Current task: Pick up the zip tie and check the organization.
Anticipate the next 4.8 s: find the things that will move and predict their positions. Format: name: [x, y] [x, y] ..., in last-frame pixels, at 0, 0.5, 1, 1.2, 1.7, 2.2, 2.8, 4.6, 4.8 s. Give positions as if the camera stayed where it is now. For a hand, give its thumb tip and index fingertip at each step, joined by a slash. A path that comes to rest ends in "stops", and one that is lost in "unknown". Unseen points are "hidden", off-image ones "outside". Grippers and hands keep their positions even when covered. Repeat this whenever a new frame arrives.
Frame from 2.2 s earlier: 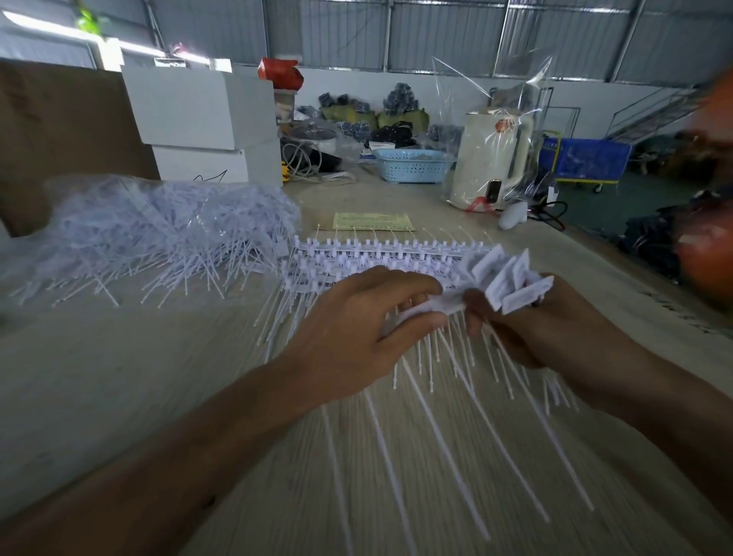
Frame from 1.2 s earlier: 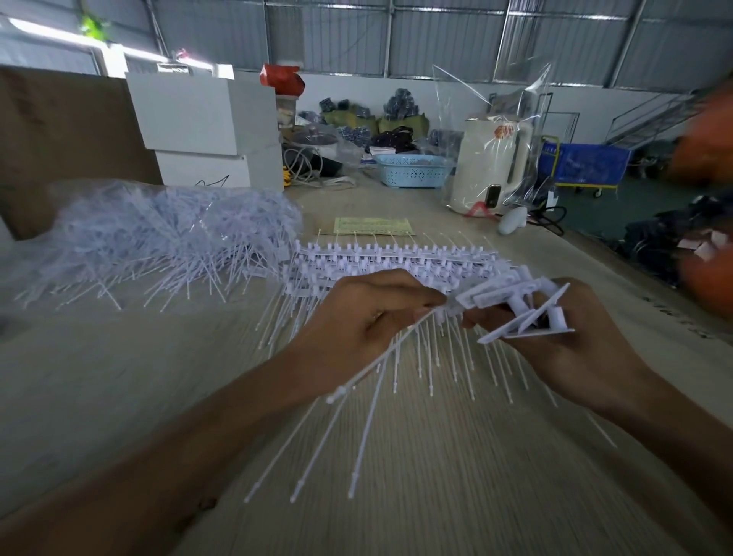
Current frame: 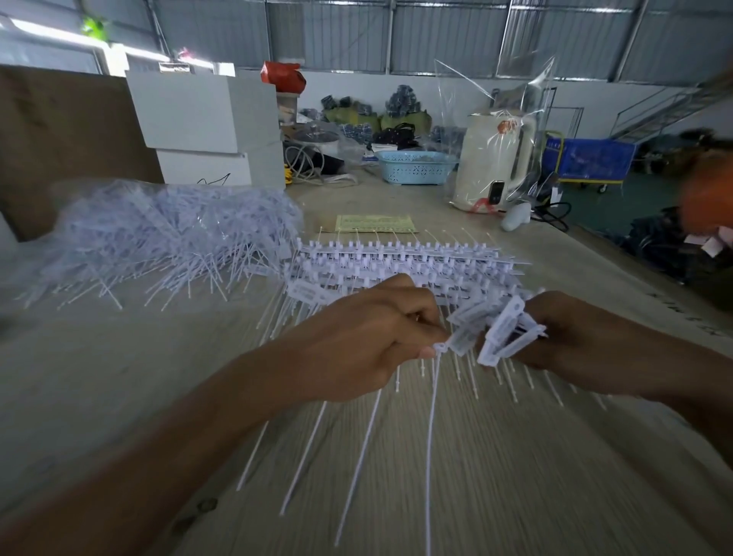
bunch of white zip ties: [502, 328] [519, 327] [579, 253] [532, 272] [528, 275] [526, 261] [496, 299] [510, 290] [499, 287]
short strip of white zip ties: [380, 327] [381, 316] [313, 238] [349, 269] [389, 289] [423, 277] [404, 291] [402, 292] [417, 295]
left hand: [429, 344]/[437, 338] [430, 326]/[451, 318] [347, 233]/[351, 206] [390, 262]/[396, 231] [435, 293]/[430, 253] [421, 289]/[425, 247] [400, 286]/[415, 286] [423, 301]/[427, 264] [445, 304]/[440, 269]
right hand: [490, 341]/[499, 372] [509, 335]/[521, 354] [538, 263]/[558, 297] [502, 283]/[505, 300] [482, 285]/[482, 330] [478, 267]/[470, 306] [477, 301]/[477, 322] [475, 280]/[474, 326] [463, 302]/[471, 322]

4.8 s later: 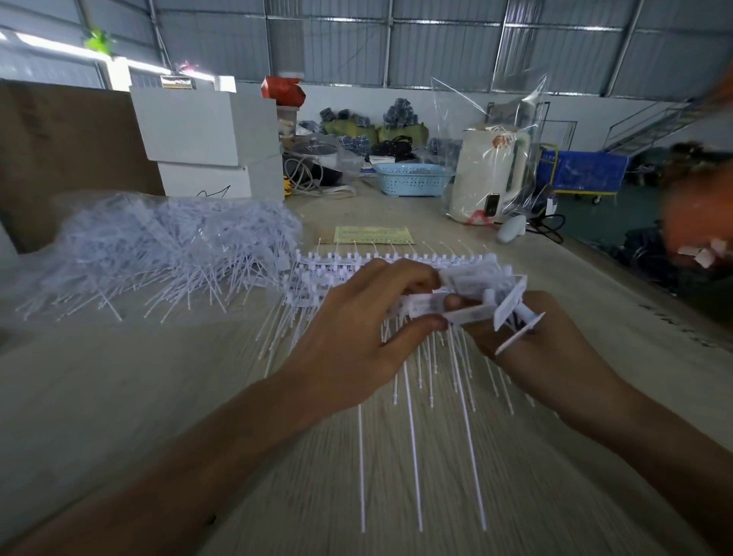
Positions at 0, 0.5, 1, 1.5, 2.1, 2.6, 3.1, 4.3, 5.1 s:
bunch of white zip ties: [495, 300] [507, 280] [507, 286] [492, 320] [502, 307] [512, 286] [539, 291] [505, 292] [481, 316]
short strip of white zip ties: [415, 307] [426, 296] [426, 299] [411, 309] [398, 300] [409, 304] [413, 307] [442, 305] [426, 320]
left hand: [443, 316]/[437, 282] [416, 307]/[416, 274] [402, 299]/[416, 279] [394, 305]/[416, 287] [400, 306]/[407, 280] [414, 314]/[420, 279] [418, 316]/[426, 283] [405, 314]/[424, 295] [408, 307]/[432, 293]
right hand: [460, 314]/[468, 334] [476, 277]/[466, 318] [466, 300]/[448, 306] [484, 320]/[490, 339] [505, 313]/[501, 307] [488, 287]/[473, 298] [499, 301]/[496, 316] [467, 299]/[473, 335] [489, 325]/[462, 323]

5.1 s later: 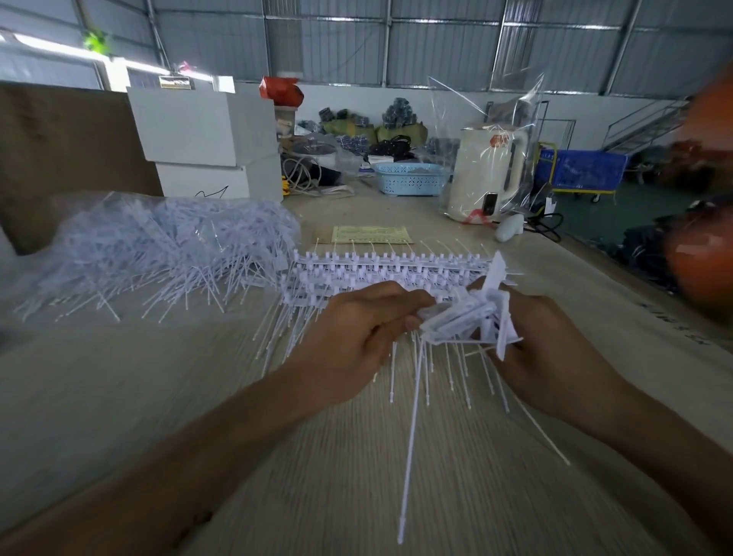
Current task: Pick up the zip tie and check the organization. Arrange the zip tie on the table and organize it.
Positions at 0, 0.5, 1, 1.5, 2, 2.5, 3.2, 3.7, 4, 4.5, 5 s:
bunch of white zip ties: [475, 314] [478, 331] [492, 286] [503, 287] [537, 278] [525, 279] [178, 297] [136, 306] [139, 304] [145, 248] hidden
short strip of white zip ties: [421, 319] [421, 317] [414, 287] hidden hidden hidden hidden hidden hidden hidden hidden
clear plastic bag of zip ties: [166, 251] [166, 251] [166, 251] [166, 251] [166, 251] [166, 251] [166, 251] [166, 251] [135, 244] [150, 235] [162, 232]
left hand: [403, 305]/[427, 292] [418, 316]/[437, 303] [425, 296]/[432, 260] [422, 286]/[434, 251] [496, 378]/[486, 336] [474, 338]/[470, 380] [114, 315]/[110, 325] [75, 324]/[73, 319] [73, 324]/[72, 319] [124, 243]/[139, 261] unknown
right hand: [483, 323]/[457, 321] [489, 327]/[463, 313] [438, 308]/[424, 306] [461, 289]/[457, 327] [490, 252]/[469, 279] [474, 261]/[461, 306] [396, 337]/[387, 323] [232, 299]/[231, 301] [206, 243]/[193, 207] [200, 203]/[197, 161] [222, 209]/[209, 169]

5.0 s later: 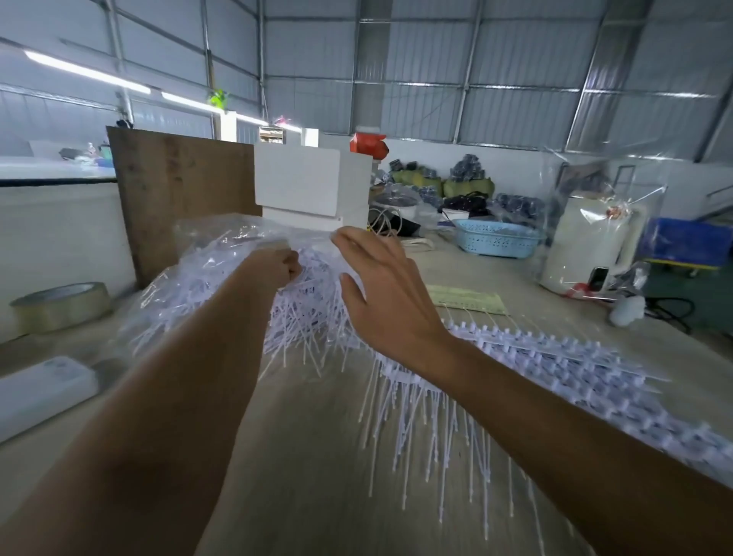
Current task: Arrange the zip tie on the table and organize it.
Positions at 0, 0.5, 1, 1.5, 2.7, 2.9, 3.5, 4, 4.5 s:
long strip of white zip ties: [538, 410] [538, 410] [538, 410] [557, 415] [550, 412] [550, 413] [551, 398] [590, 377] [660, 410]
right hand: [347, 275]/[340, 232] [352, 298]/[337, 264] [616, 404]/[593, 402] outside [715, 453]/[727, 459] [727, 448]/[732, 455] outside outside outside

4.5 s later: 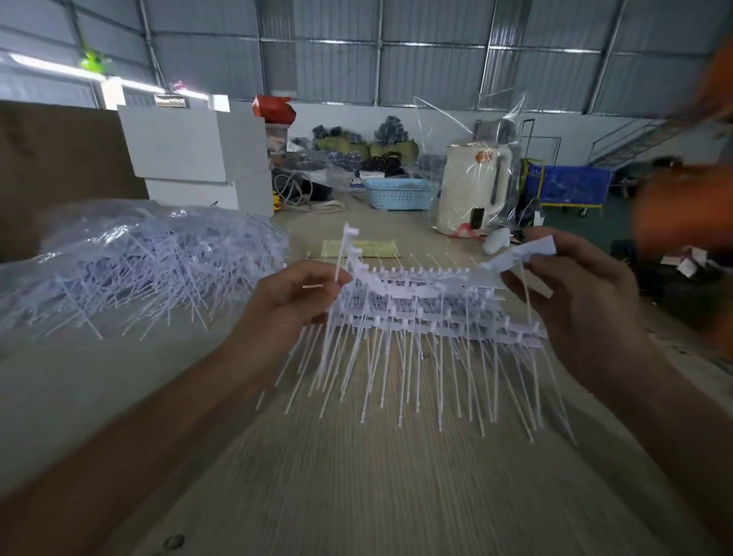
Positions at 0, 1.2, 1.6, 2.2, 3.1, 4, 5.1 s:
long strip of white zip ties: [433, 287] [364, 221] [297, 155] [451, 277] [488, 238] [465, 365] [432, 378]
left hand: [333, 289]/[348, 282] [286, 214]/[304, 211] [231, 188]/[249, 186] [396, 306]/[387, 298] [339, 264]/[346, 258] [325, 324]/[331, 307] [286, 289]/[287, 311]
right hand: [531, 258]/[523, 237] [485, 247]/[490, 210] [425, 311]/[408, 274] [485, 269]/[462, 266] [587, 211]/[572, 171] [344, 324]/[350, 345] [289, 313]/[306, 329]

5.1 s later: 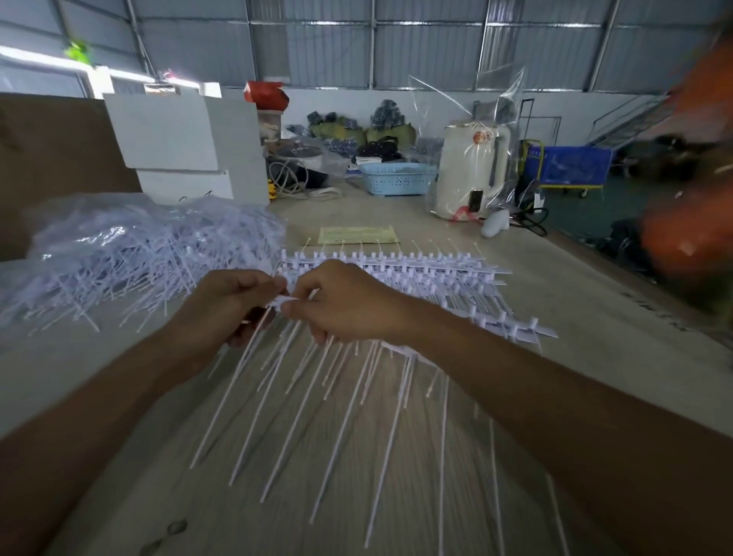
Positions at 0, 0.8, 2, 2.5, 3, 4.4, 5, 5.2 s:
long strip of white zip ties: [429, 361] [442, 373] [461, 370] [459, 372] [465, 373] [465, 367] [451, 374] [446, 373]
small bunch of white zip ties: hidden hidden [301, 324] [304, 325] [304, 328] [295, 280] [318, 284] [320, 284]
left hand: [280, 277]/[283, 299] [292, 300]/[271, 331] [309, 296]/[320, 309] [319, 294]/[320, 324] [321, 300]/[317, 325] [303, 288]/[293, 322] [329, 289]/[322, 332] [333, 288]/[317, 330]
right hand: [284, 300]/[302, 316] [289, 328]/[290, 330] [318, 329]/[334, 349] [325, 325]/[334, 343] [319, 316]/[327, 332] [333, 321]/[335, 312] [328, 325]/[337, 315] [334, 324]/[344, 352]

